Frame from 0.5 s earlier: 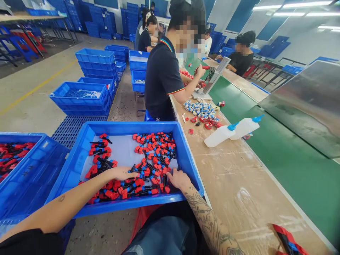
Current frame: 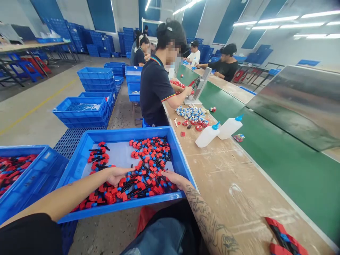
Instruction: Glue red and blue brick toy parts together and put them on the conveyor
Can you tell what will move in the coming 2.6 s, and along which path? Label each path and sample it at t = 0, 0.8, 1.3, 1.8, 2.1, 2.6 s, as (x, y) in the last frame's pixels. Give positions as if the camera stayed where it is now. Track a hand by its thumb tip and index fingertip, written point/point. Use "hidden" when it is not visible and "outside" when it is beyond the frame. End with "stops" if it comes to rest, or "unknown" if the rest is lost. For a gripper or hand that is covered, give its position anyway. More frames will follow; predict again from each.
bunch of red, blue and black brick toy parts: (146, 183) (149, 183) (155, 182) (153, 181) stops
left hand: (135, 168)/(135, 183) (140, 170)/(144, 180) (152, 170)/(158, 179) (150, 170)/(158, 177) (151, 170)/(157, 176) (154, 168)/(160, 173)
right hand: (160, 171)/(159, 175) (158, 171)/(155, 174) (160, 170)/(159, 171) (159, 171)/(158, 170) (158, 174)/(159, 171) (157, 195)/(157, 168)

